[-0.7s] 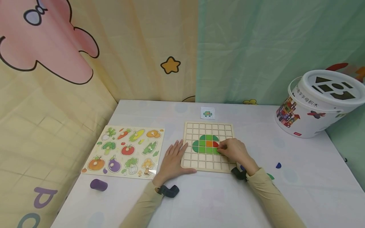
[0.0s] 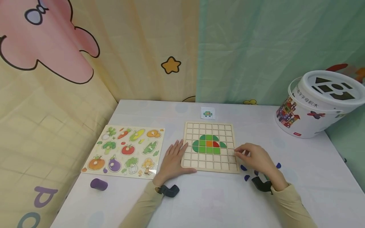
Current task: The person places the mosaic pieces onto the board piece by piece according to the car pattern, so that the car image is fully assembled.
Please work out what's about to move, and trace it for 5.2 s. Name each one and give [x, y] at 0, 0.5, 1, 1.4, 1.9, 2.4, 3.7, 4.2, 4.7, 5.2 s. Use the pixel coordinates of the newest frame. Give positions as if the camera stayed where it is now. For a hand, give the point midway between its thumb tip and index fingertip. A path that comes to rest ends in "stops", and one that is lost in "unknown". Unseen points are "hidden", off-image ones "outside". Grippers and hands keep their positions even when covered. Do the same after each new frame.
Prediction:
dark green quarter-circle tile: [270, 177] [270, 177] [267, 175] [268, 175] [267, 165] [242, 152] [223, 151] stops
right hand: [235, 154] [264, 170] [266, 178] [267, 177] [265, 168] [242, 154] [224, 151] [230, 150] [255, 156] [256, 174]

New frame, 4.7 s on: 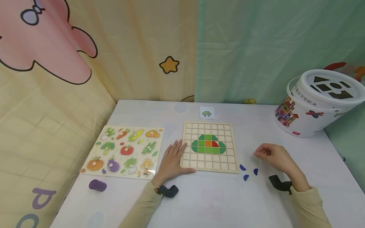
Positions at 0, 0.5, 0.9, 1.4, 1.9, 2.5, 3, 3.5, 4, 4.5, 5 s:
blue semicircle tile: [255, 172] [256, 171] [256, 170] [256, 173] [242, 157] [207, 156] [200, 156] stops
right hand: [254, 156] [255, 174] [255, 173] [257, 175] [241, 160] [208, 158] [200, 158] [200, 157] [201, 156] [222, 153] [244, 166]

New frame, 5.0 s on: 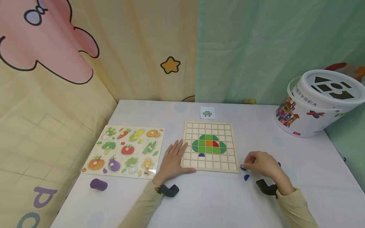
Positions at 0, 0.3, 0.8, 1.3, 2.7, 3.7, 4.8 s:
blue semicircle tile: [243, 167] [242, 166] [242, 166] [243, 167] [203, 158] stops
right hand: [244, 166] [243, 169] [243, 169] [244, 170] [203, 160] [200, 159] [203, 156]

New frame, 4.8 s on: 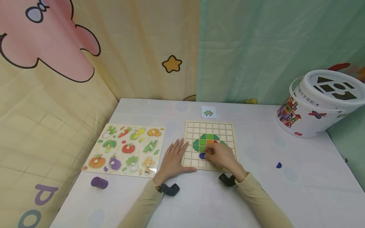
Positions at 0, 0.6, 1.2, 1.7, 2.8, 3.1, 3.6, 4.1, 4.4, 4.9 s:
blue semicircle tile: [247, 177] [247, 177] [247, 177] [248, 173] [233, 159] [221, 156] [216, 155] stops
right hand: [204, 156] [245, 155] [247, 179] [249, 174] [233, 161] [221, 158] [217, 157] [217, 157] [217, 158] [228, 158]

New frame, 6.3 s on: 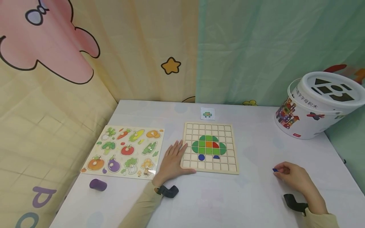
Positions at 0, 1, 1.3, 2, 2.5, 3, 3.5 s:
blue semicircle tile: [275, 170] [252, 163] [235, 163] [219, 159] stops
right hand: [276, 172] [251, 166] [234, 165] [219, 162] [216, 161] [215, 161] [220, 159]

